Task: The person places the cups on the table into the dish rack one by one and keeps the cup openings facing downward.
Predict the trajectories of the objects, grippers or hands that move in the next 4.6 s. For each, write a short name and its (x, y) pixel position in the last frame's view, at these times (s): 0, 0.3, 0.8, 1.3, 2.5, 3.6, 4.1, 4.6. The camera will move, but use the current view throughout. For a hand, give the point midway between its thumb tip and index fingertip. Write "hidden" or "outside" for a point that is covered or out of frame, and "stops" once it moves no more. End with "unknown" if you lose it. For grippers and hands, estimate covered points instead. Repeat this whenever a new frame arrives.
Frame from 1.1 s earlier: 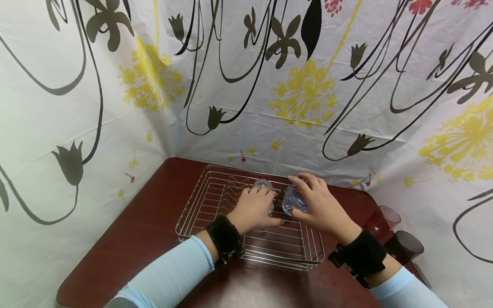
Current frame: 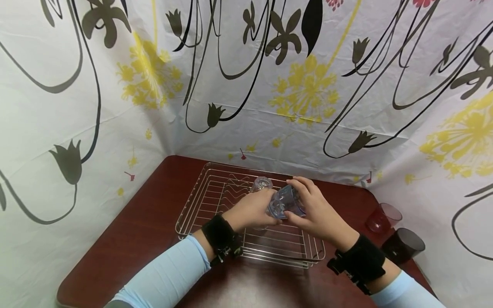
blue translucent cup: (285, 202) (285, 202) (285, 200) (285, 196) (291, 205) (295, 214) stops
left hand: (284, 209) (280, 208) (279, 200) (289, 194) (301, 199) (307, 209) (305, 210) (304, 212)
right hand: (289, 198) (291, 200) (296, 200) (298, 200) (311, 202) (354, 206) unknown

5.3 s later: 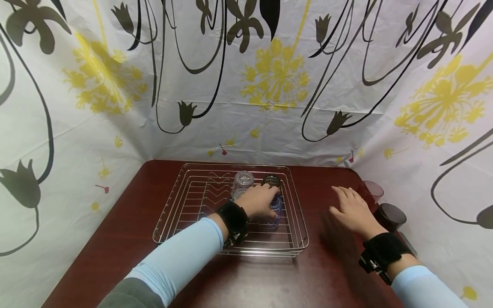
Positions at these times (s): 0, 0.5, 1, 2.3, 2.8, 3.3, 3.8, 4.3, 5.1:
blue translucent cup: (273, 211) (263, 215) stops
smoky black cup: (389, 218) (389, 218) (389, 218) (389, 218) (389, 218) (374, 227) (373, 223) (356, 210) (326, 194)
left hand: (282, 204) (271, 196) (241, 194) (205, 200) (201, 199) (202, 200) (204, 198) (208, 187) (221, 188)
right hand: (336, 198) (335, 199) (336, 201) (368, 206) (373, 209) (372, 209) (370, 207) (349, 194) (319, 182)

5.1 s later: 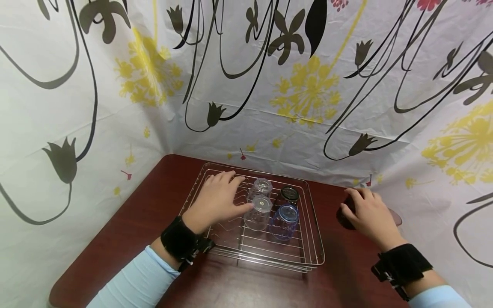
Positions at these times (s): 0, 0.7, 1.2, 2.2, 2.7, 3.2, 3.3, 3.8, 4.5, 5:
smoky black cup: (347, 213) (320, 206) (304, 206) (280, 201) (272, 202) (263, 202) stops
left hand: (251, 192) (257, 194) (262, 199) (266, 203) (267, 205) (267, 206) (266, 207) (266, 210) (260, 208) (259, 204)
right hand: (348, 199) (319, 191) (303, 191) (279, 187) (270, 190) (262, 192) (262, 193) (264, 194) (268, 199) (270, 202)

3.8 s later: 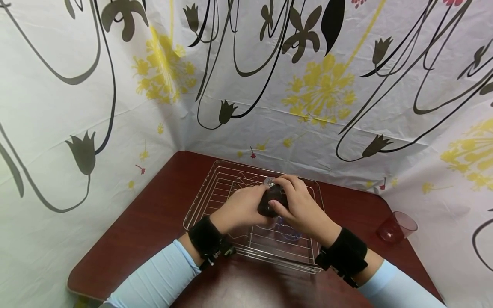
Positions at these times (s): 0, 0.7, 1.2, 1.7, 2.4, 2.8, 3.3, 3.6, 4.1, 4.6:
smoky black cup: (272, 201) (272, 202) (271, 200) (270, 197) (270, 199) (265, 198) (242, 177) (231, 168) (227, 169) (226, 179)
left hand: (276, 209) (270, 207) (269, 202) (272, 199) (279, 199) (276, 192) (252, 172) (239, 163) (234, 165) (232, 174)
right hand: (275, 193) (278, 198) (280, 201) (280, 201) (278, 206) (282, 204) (325, 192) (347, 195) (369, 209) (372, 219)

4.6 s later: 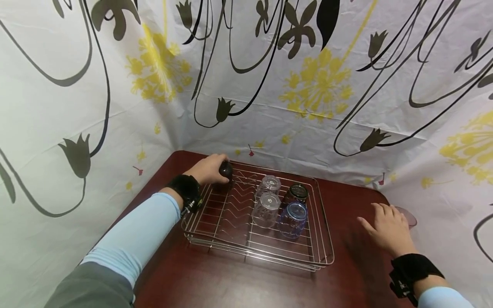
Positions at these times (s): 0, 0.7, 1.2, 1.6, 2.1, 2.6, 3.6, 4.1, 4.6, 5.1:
left hand: (231, 171) (232, 176) (231, 175) (231, 174) (232, 171) (241, 180) (254, 201) (255, 206) unknown

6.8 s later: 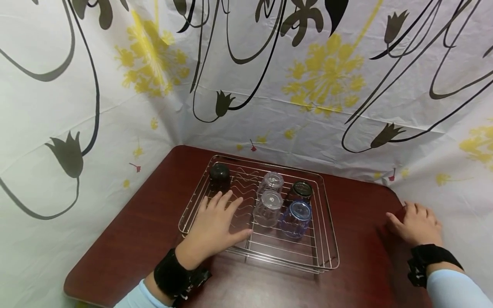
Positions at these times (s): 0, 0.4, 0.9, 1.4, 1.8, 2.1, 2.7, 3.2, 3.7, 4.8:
pink translucent cup: (398, 220) (397, 221) (395, 224) (384, 224) (377, 227) (374, 227) (361, 226) (352, 230) (341, 235) (282, 217)
right hand: (403, 208) (404, 209) (404, 211) (391, 208) (382, 207) (379, 207) (366, 202) (361, 197) (351, 194) (297, 186)

